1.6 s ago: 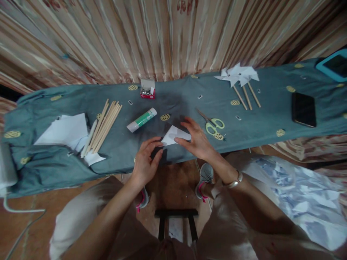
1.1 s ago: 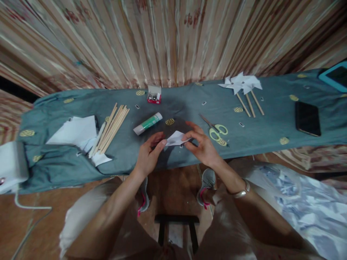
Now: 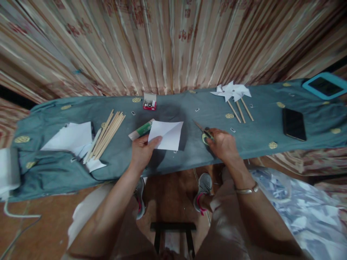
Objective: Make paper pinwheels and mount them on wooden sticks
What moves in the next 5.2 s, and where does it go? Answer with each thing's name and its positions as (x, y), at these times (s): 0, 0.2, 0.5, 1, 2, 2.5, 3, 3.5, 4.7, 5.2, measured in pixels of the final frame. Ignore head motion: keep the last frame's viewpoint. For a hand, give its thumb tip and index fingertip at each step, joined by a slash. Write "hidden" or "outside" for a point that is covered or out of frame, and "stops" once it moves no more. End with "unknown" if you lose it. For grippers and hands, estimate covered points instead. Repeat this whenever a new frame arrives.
creased white paper square: (166, 135) (162, 129) (150, 109) (154, 120) (155, 121) (155, 121) (156, 122) stops
green-handled scissors: (205, 134) (196, 132) (189, 135) (172, 149) stops
left hand: (162, 138)/(161, 138) (158, 131)/(157, 132) (147, 114)/(146, 115) (148, 122)/(149, 123) (150, 124)/(151, 125) (150, 124)/(151, 125) (152, 125)/(152, 126) (152, 127)/(153, 127) stops
right hand: (208, 139)/(207, 133) (197, 136)/(197, 132) (186, 138)/(180, 136) (169, 158)/(163, 151) (169, 160)/(164, 154) (169, 161)/(165, 154) (168, 162)/(165, 153) (168, 162)/(166, 153) (167, 161)/(166, 153) (167, 162)/(166, 156)

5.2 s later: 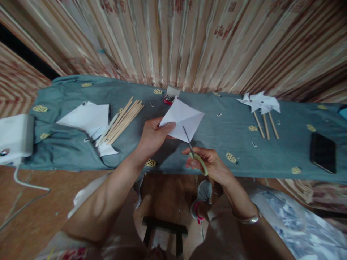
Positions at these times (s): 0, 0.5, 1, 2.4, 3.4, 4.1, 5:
creased white paper square: (182, 120) (180, 123) (194, 148) (182, 117) stops
green-handled scissors: (193, 152) (221, 143) (216, 140) (203, 149) (191, 155) stops
left hand: (179, 123)/(176, 125) (175, 126)/(174, 128) (189, 146)/(185, 147) (187, 124)/(182, 125) (186, 123)/(182, 125) (186, 124)/(181, 123) (186, 128)/(182, 127)
right hand: (186, 163)/(183, 156) (215, 149)/(208, 143) (203, 150)/(207, 140) (196, 152)/(191, 149) (183, 164)/(181, 159) stops

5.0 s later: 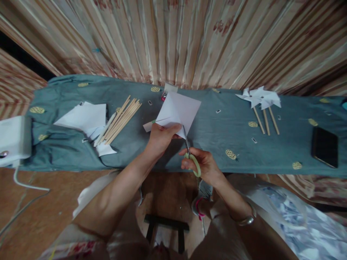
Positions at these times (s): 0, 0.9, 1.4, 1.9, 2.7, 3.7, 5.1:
creased white paper square: (178, 114) (181, 117) (182, 117) (183, 117) (184, 120) (182, 119) (198, 141)
green-handled scissors: (189, 152) (190, 151) (191, 151) (191, 151) (191, 150) (191, 151) (218, 131)
left hand: (183, 125)/(179, 125) (184, 129)/(179, 133) (184, 130)/(180, 133) (185, 130)/(180, 134) (186, 132)/(182, 134) (184, 131)/(181, 132) (195, 147)/(193, 145)
right hand: (180, 163)/(181, 157) (182, 161)/(183, 156) (181, 162)/(184, 156) (182, 162)/(184, 156) (182, 161)/(184, 156) (180, 161)/(183, 157) (203, 135)/(207, 130)

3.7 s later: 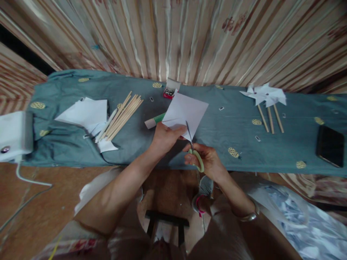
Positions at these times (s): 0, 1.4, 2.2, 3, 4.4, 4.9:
creased white paper square: (185, 116) (200, 138) (212, 128) (202, 123) (180, 113) (180, 113)
green-handled scissors: (193, 148) (222, 128) (237, 124) (223, 122) (197, 149) (196, 149)
left hand: (187, 128)/(183, 129) (197, 144)/(195, 142) (197, 140)/(194, 146) (201, 129)/(200, 134) (174, 115)/(179, 112) (174, 116)/(179, 114)
right hand: (182, 158)/(185, 154) (206, 132)/(210, 127) (216, 125)/(224, 124) (206, 119)/(210, 119) (193, 157)/(187, 154) (190, 159)/(186, 154)

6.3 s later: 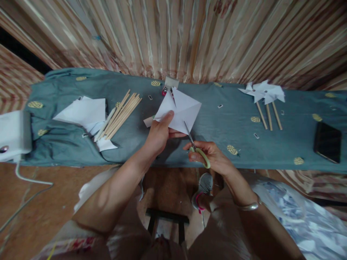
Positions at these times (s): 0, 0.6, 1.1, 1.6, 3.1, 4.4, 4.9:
creased white paper square: (179, 110) (179, 111) (181, 113) (182, 114) (173, 110) (190, 132) (197, 124)
green-handled scissors: (194, 147) (194, 146) (194, 146) (194, 146) (195, 148) (220, 129) (226, 126)
left hand: (172, 114)/(178, 112) (173, 113)/(178, 112) (175, 115)/(180, 113) (177, 116)/(180, 116) (170, 110)/(174, 111) (190, 132)/(187, 128) (185, 118)/(185, 123)
right hand: (187, 157)/(185, 153) (186, 158)/(185, 153) (186, 157)/(186, 152) (185, 157)/(186, 152) (188, 161)/(187, 154) (203, 136)/(207, 131) (208, 129)/(213, 126)

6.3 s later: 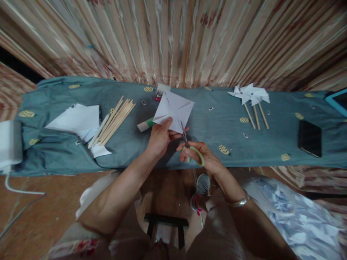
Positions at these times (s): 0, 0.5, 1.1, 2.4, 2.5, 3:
left hand: (172, 119)/(180, 121) (172, 120)/(180, 124) (173, 118)/(177, 120) (174, 122)/(175, 123) (176, 123)/(175, 126) (178, 125)/(175, 127)

